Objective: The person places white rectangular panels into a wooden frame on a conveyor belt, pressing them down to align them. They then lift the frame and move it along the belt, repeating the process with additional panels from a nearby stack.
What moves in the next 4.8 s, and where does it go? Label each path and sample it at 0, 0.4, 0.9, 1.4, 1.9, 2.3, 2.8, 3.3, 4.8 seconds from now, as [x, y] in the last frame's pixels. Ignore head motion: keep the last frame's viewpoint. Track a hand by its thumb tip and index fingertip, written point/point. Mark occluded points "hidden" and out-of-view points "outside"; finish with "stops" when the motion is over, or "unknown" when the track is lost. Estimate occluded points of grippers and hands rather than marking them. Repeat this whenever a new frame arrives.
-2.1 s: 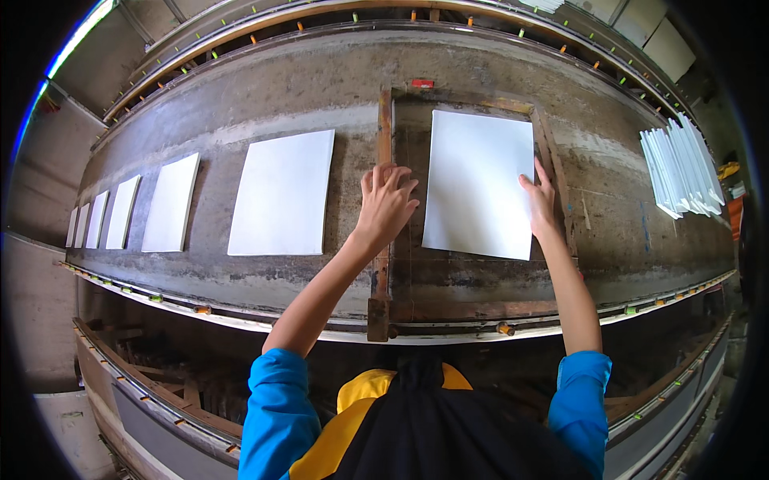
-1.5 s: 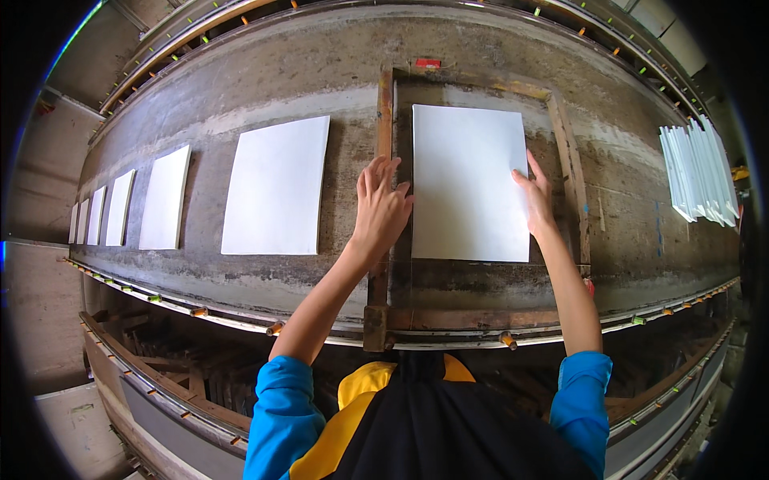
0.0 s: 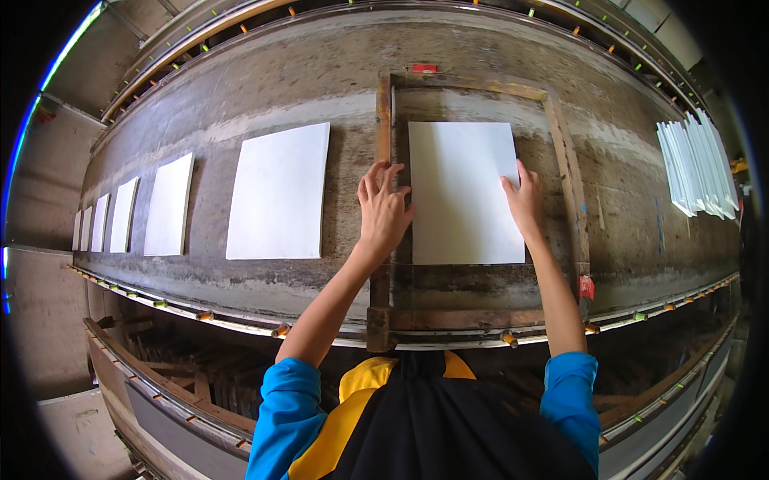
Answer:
left hand: [413, 207]/[408, 193] [411, 207]/[407, 194] [410, 209]/[405, 185] [464, 239]/[453, 196] [454, 168]/[425, 131] [451, 156]/[417, 121] [454, 162]/[453, 130] [454, 165]/[421, 126] [462, 267]/[447, 204]
right hand: [503, 180]/[518, 163] [502, 180]/[517, 164] [498, 183]/[514, 163] [473, 226]/[478, 193] [470, 177]/[477, 140] [473, 145]/[483, 117] unknown

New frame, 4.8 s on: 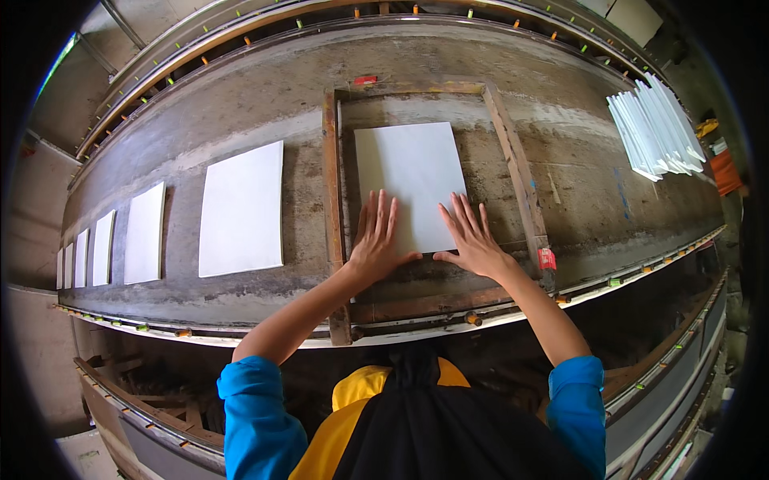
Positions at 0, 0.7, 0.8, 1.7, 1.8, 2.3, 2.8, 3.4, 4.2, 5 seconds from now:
wooden frame: [430, 194] [430, 194] [430, 194] [430, 194] [430, 194] [430, 194] [429, 186] [448, 147] [564, 162] [564, 177]
left hand: [419, 260]/[395, 202] [398, 250]/[370, 216] [399, 201]/[369, 169] [401, 160]/[367, 134] [402, 160]/[377, 132] [380, 202]/[344, 164] [352, 217]/[319, 189] [351, 184]/[324, 163] [514, 177]/[486, 154] [512, 196]/[487, 175]
right hand: [438, 259]/[447, 207] [467, 234]/[468, 216] [458, 192]/[459, 171] [417, 152]/[418, 119] [418, 152]/[416, 121] [473, 185]/[496, 138] [514, 203]/[537, 168] [545, 173]/[555, 142] [608, 178]/[609, 156] [605, 196]/[608, 175]

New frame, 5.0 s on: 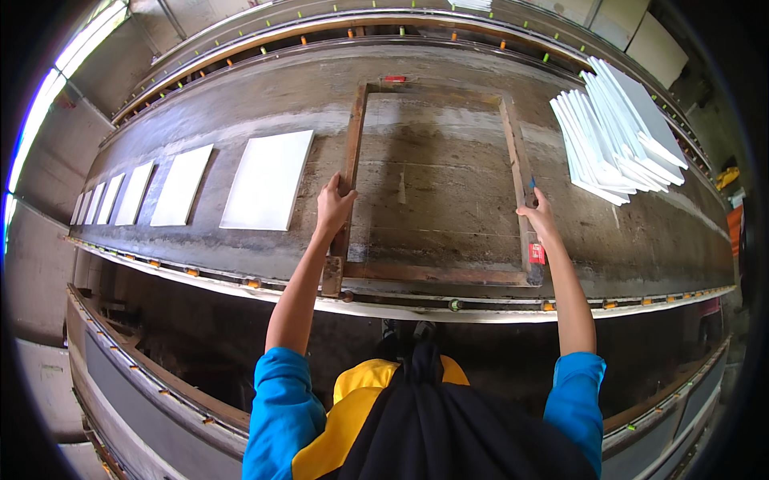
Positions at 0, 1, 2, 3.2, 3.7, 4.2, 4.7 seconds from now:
white rectangular panel: [643, 113] [643, 113] [643, 113] [642, 112] [662, 90] [529, 98] [448, 169]
left hand: [355, 193]/[337, 173] [357, 201]/[342, 179] [466, 189]/[455, 136] [645, 123]/[625, 90] [644, 112]/[641, 82] [501, 101]/[470, 55] [400, 172]/[398, 149]
right hand: [519, 211]/[534, 188] [522, 222]/[538, 198] [562, 226]/[569, 216] [669, 143]/[676, 133] [694, 134]/[702, 122] [586, 113]/[585, 95] [491, 160]/[497, 145]

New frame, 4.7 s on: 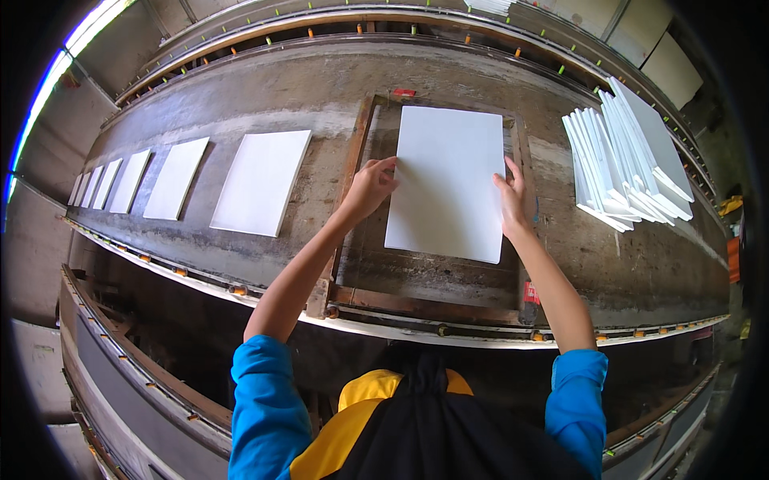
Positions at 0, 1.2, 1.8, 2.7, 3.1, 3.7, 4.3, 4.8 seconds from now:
white rectangular panel: [447, 182] [424, 195] [420, 198] stops
left hand: [396, 184]/[395, 159] [387, 208]/[381, 172] [379, 211]/[377, 172] [382, 210]/[373, 175] [378, 210]/[372, 182] stops
right hand: [493, 176]/[501, 161] [467, 189]/[474, 175] [462, 189]/[475, 174] [458, 194]/[472, 177] stops

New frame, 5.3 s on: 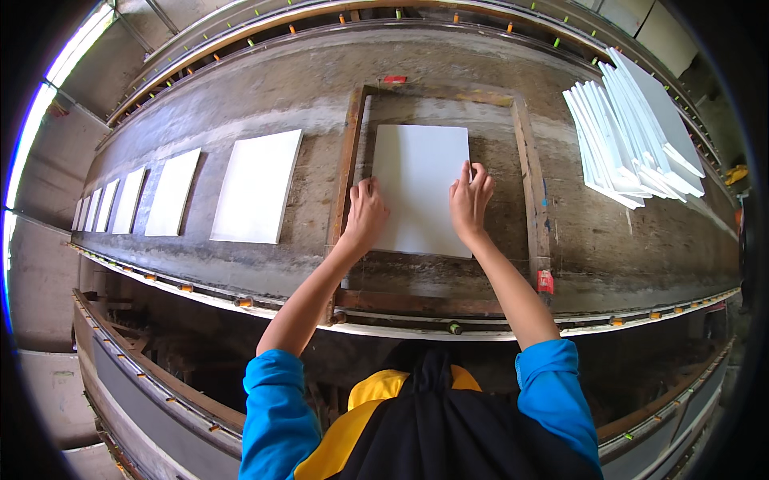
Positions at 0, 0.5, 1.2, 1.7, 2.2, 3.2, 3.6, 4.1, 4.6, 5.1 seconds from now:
left hand: [381, 206]/[374, 179] [414, 216]/[400, 178] [416, 188]/[394, 155] [424, 156]/[413, 125] [410, 166]/[381, 142] [424, 159]/[416, 129] [424, 169]/[413, 138] [421, 249]/[415, 200] [422, 249]/[415, 201] [420, 163]/[394, 129]
right hand: [460, 183]/[471, 162] [432, 196]/[439, 170] [426, 192]/[427, 159] [429, 154]/[423, 127] [443, 150]/[460, 128] [431, 156]/[431, 125] [432, 161]/[436, 132] [433, 260]/[434, 210] [432, 260]/[433, 210] [446, 164]/[462, 130]

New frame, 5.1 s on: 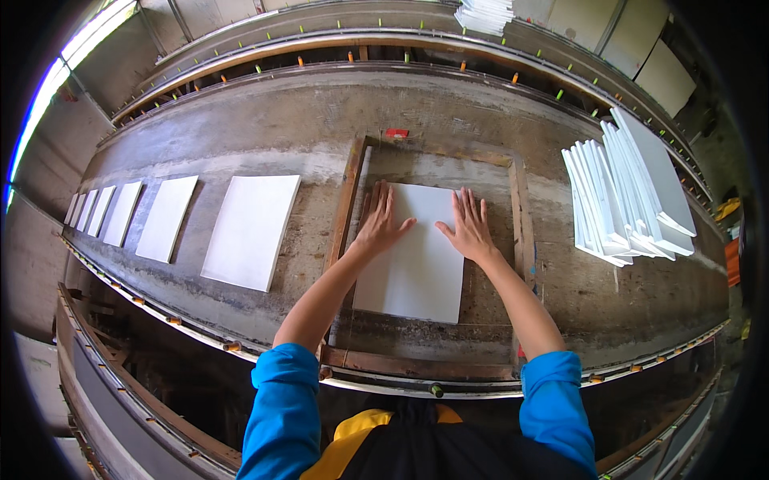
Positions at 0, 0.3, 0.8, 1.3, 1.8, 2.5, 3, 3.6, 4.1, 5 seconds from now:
wooden frame: [431, 252] [431, 252] [431, 252] [431, 252] [435, 250] [441, 208] [513, 234] [587, 199] [718, 222] [698, 261]
left hand: [413, 221]/[390, 185] [413, 227]/[391, 188] [419, 229]/[408, 179] [373, 247]/[351, 204] [347, 242]/[331, 229] [328, 202]/[309, 190] [386, 245]/[360, 227] [416, 215]/[369, 186] [624, 219]/[616, 164] [674, 240]/[688, 211]
right hand: [438, 224]/[457, 190] [438, 227]/[441, 196] [436, 226]/[449, 185] [503, 256]/[515, 232] [509, 271]/[537, 249] [535, 233]/[559, 204] [587, 254]/[609, 225] [651, 239]/[678, 212] [718, 294]/[736, 291] [702, 300]/[712, 298]

